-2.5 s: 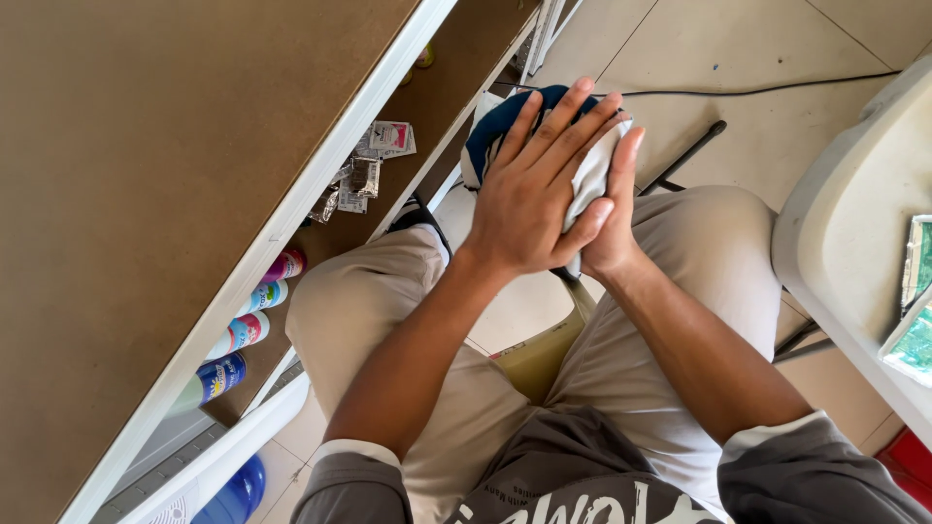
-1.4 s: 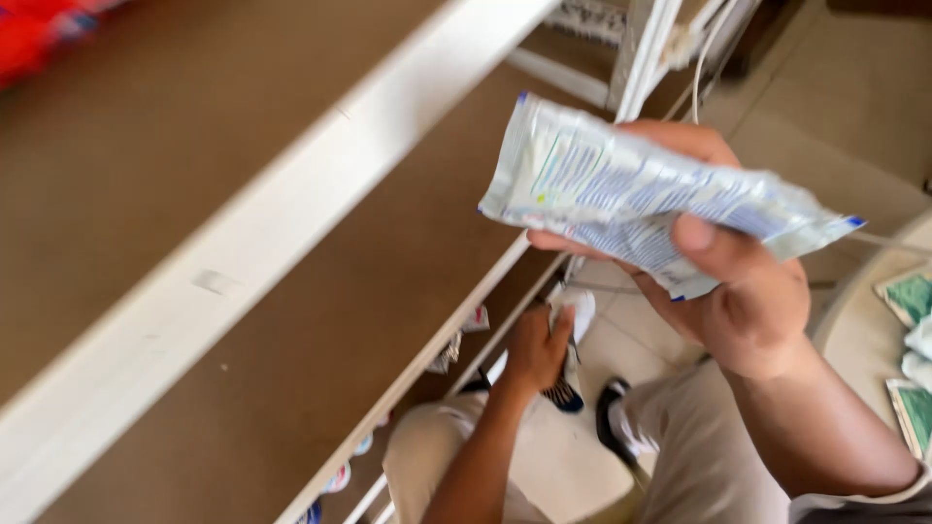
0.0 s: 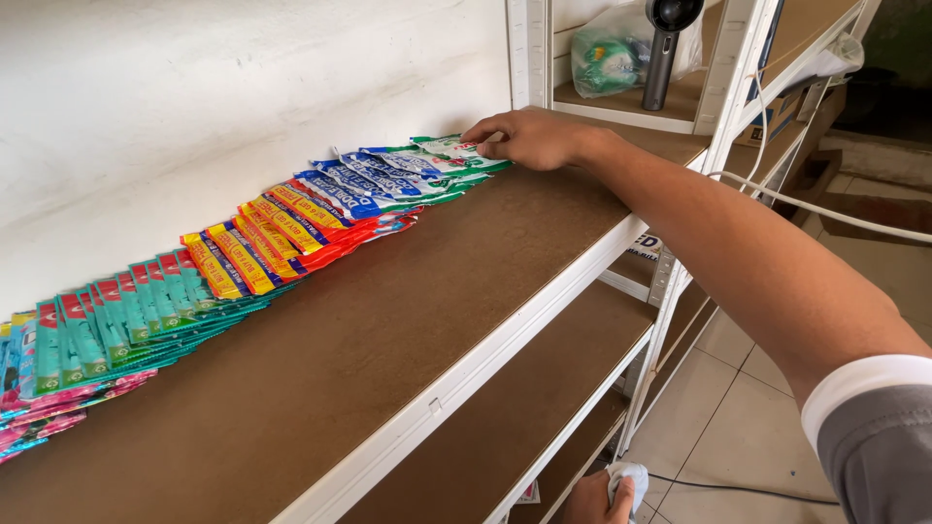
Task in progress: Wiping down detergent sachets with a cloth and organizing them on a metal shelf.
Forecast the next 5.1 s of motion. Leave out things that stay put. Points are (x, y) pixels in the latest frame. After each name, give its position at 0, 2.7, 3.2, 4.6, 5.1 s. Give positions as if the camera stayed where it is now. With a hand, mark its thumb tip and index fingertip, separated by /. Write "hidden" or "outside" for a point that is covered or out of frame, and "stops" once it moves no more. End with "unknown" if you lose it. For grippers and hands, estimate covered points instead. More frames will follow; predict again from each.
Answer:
blue, white and striped cloth: (628, 485) (620, 491) (616, 437) (627, 423) (621, 420)
white and green Ariel sachet: hidden (881, 459) (667, 458) (668, 441) (662, 440)
left hand: (627, 488)/(631, 487) (614, 493)/(617, 483) (628, 448)/(597, 416) (649, 433)/(639, 397) (637, 427)/(628, 401)
right hand: (482, 149)/(469, 143) outside/(896, 460) (692, 457)/(673, 444) (693, 431)/(643, 413) (698, 439)/(651, 416)

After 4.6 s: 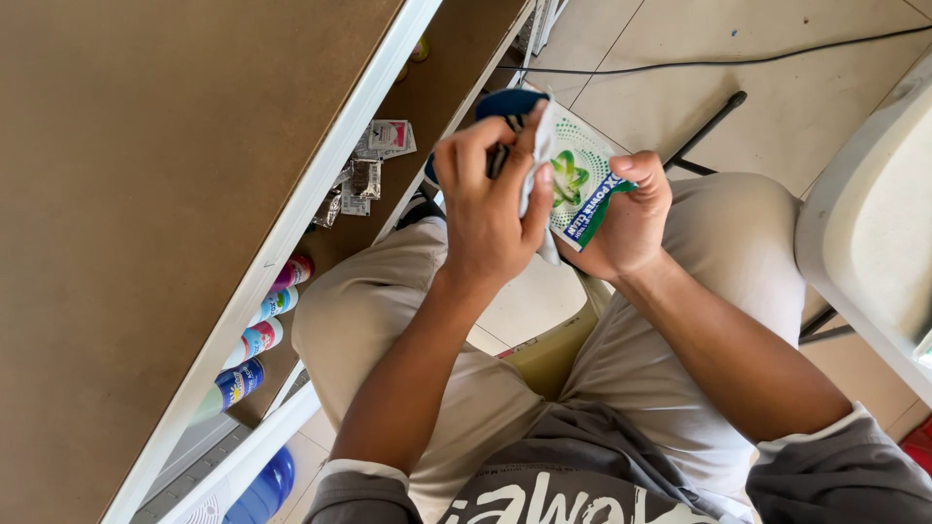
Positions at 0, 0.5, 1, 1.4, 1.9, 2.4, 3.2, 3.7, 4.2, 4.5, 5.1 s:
blue, white and striped cloth: (517, 153) (511, 149) (525, 155) (512, 148) (569, 176) (550, 175) (568, 180) (568, 183) (570, 182) (574, 184) (555, 180)
white and green Ariel sachet: (574, 178) (565, 177) (583, 179) (579, 202) (517, 112) (594, 187) (618, 176) (617, 188) (617, 175) (621, 152) (607, 151)
left hand: (549, 167)/(543, 108) (533, 158)/(527, 115) (548, 171)/(549, 120) (579, 184)/(580, 115) (611, 247)/(635, 177) (567, 182)/(541, 103) (601, 201)/(551, 119) (597, 197)/(553, 112) (602, 199)/(553, 113) (594, 205)/(566, 117) (589, 193)/(543, 107)
right hand: (617, 159)/(545, 135) (621, 173)/(556, 139) (646, 127)/(550, 126) (578, 169)/(548, 180) (622, 130)/(563, 130) (627, 136)/(514, 143) (670, 134)/(545, 142) (663, 155)/(534, 147) (683, 148)/(548, 137) (735, 125)/(577, 74) (715, 130)/(561, 100)

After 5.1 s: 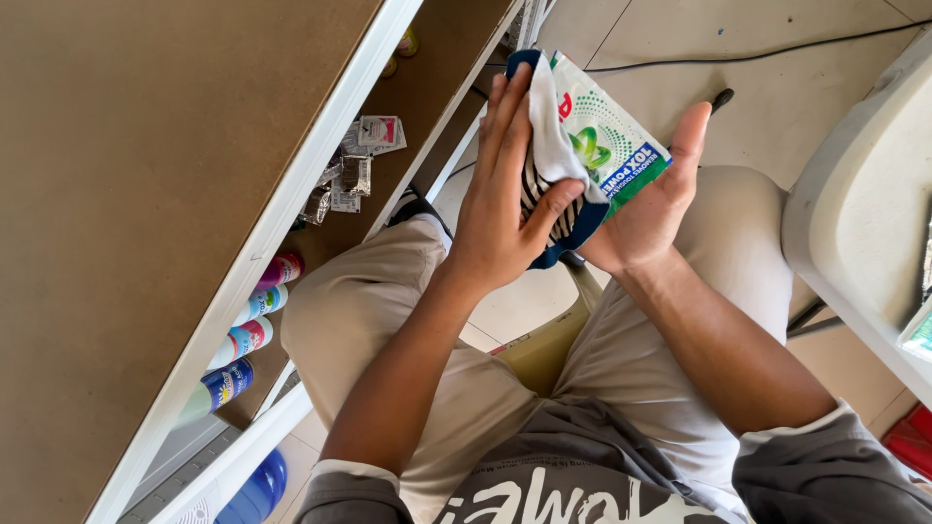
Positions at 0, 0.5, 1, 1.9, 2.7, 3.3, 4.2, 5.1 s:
blue, white and striped cloth: (548, 167) (562, 156) (543, 151) (552, 153) (518, 157) (476, 149) (573, 188) (538, 150)
white and green Ariel sachet: (600, 138) (606, 146) (612, 154) (607, 180) (561, 223) (564, 165) (552, 126) (576, 141)
left hand: (581, 181)/(537, 94) (616, 202)/(604, 117) (578, 193)/(564, 119) (597, 188)/(589, 109) (535, 120)/(518, 103) (512, 129)/(493, 116) (583, 195)/(598, 175) (565, 172)/(548, 138)
right hand: (706, 117)/(554, 86) (675, 121)/(543, 91) (702, 119)/(553, 81) (639, 124)/(532, 119) (567, 197)/(519, 169) (595, 163)/(539, 128) (621, 94)/(538, 100) (641, 107)/(540, 98)

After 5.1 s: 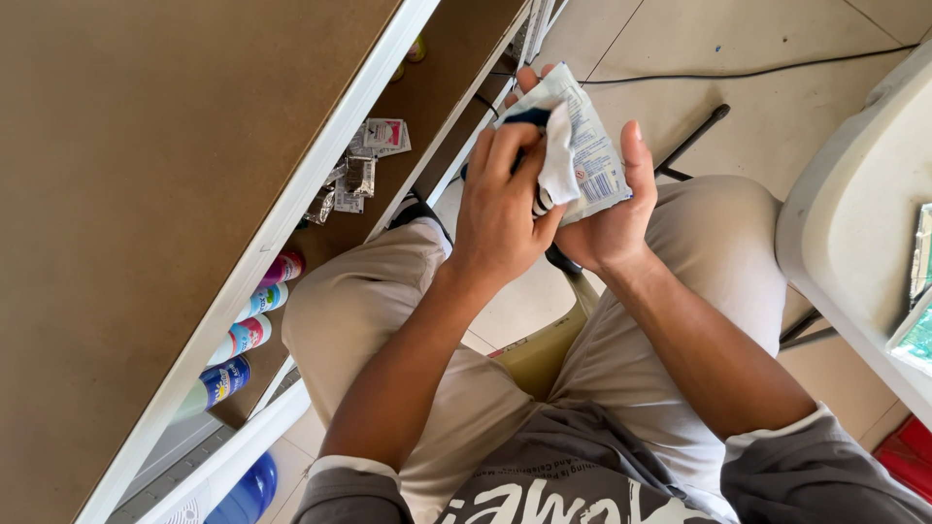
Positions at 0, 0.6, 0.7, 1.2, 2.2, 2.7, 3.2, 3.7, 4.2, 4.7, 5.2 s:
blue, white and striped cloth: (543, 157) (533, 149) (532, 153) (517, 151) (547, 158) (570, 173) (555, 168) (544, 161) (529, 132) (522, 152) (539, 159)
white and green Ariel sachet: (581, 148) (573, 177) (574, 179) (565, 182) (599, 182) (577, 112) (603, 134) (611, 145) (581, 205) (563, 163) (558, 198)
left hand: (569, 179)/(553, 146) (559, 171)/(543, 140) (556, 173)/(538, 138) (548, 185)/(539, 130) (595, 222)/(592, 155) (603, 268)/(621, 188) (595, 255)/(612, 177) (578, 227)/(591, 155) (584, 180)/(558, 83) (562, 170)/(519, 89) (588, 190)/(567, 113)
right hand: (645, 118)/(547, 107) (616, 136)/(530, 134) (616, 143)/(534, 136) (613, 144)/(521, 130) (655, 128)/(535, 89) (678, 122)/(536, 106) (698, 120)/(551, 92) (659, 135)/(573, 86) (612, 150)/(522, 122) (628, 149)/(517, 132) (629, 146)/(523, 126)

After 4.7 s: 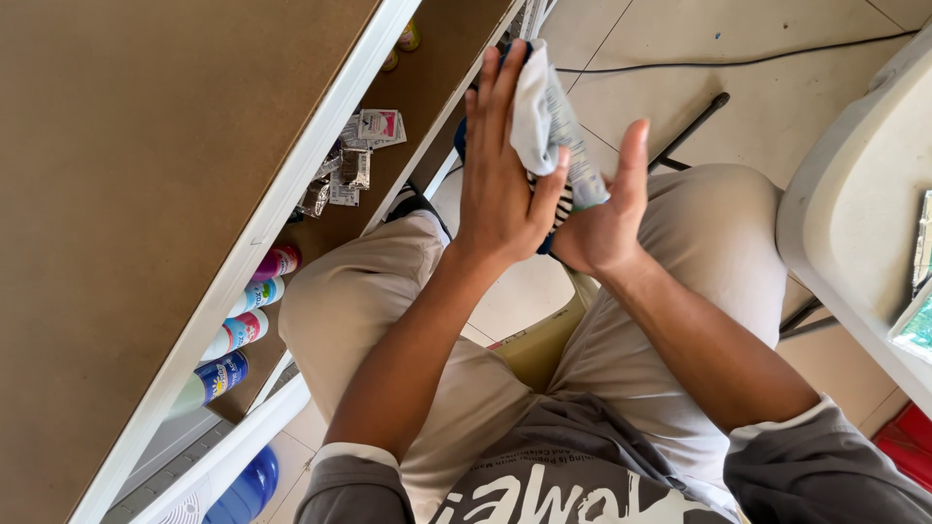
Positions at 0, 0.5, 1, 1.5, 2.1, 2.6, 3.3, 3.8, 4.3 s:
blue, white and striped cloth: (529, 134) (546, 141) (520, 143) (510, 147) (563, 182) (481, 146) (483, 129) (453, 153) (441, 152)
white and green Ariel sachet: (571, 146) (564, 182) (557, 216) (566, 181) (594, 125) (552, 159) (541, 170) (537, 131) (506, 148)
left hand: (570, 154)/(528, 67) (596, 174)/(577, 93) (533, 121)/(512, 98) (537, 136)/(505, 121) (580, 185)/(581, 167) (439, 110)/(479, 76) (485, 110)/(498, 111) (477, 127)/(467, 141) (480, 191)/(461, 105)
right hand: (638, 133)/(523, 113) (640, 129)/(530, 107) (561, 196)/(503, 178) (600, 128)/(540, 136) (589, 146)/(547, 90) (535, 160)/(540, 152) (531, 178)/(530, 153) (564, 162)/(577, 114) (521, 140)/(504, 72)

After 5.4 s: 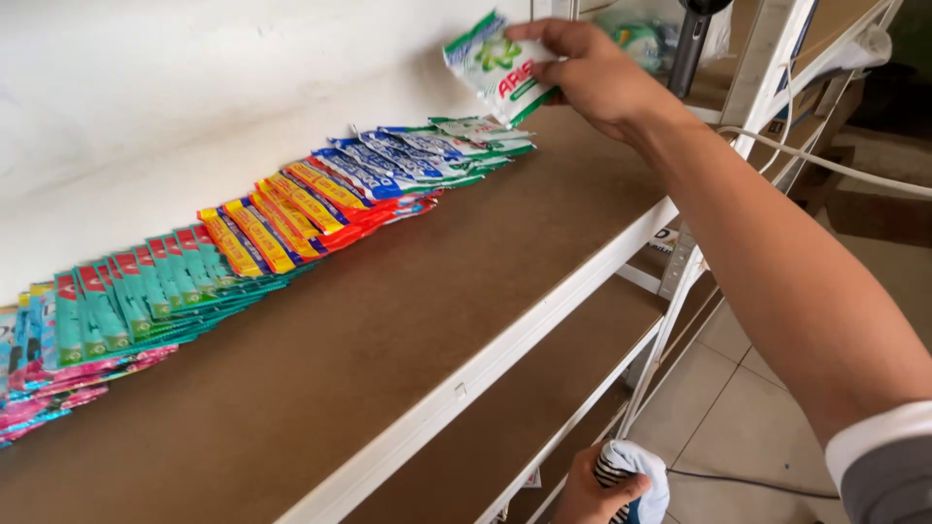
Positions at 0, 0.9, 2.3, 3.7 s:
blue, white and striped cloth: (631, 477) (632, 473) (785, 445) (768, 518)
white and green Ariel sachet: (502, 68) (472, 122) hidden hidden
left hand: (643, 486)/(641, 469) (640, 486)/(639, 465) (801, 439)/(783, 417) outside
right hand: (542, 78)/(511, 38) (480, 110)/(482, 95) outside outside

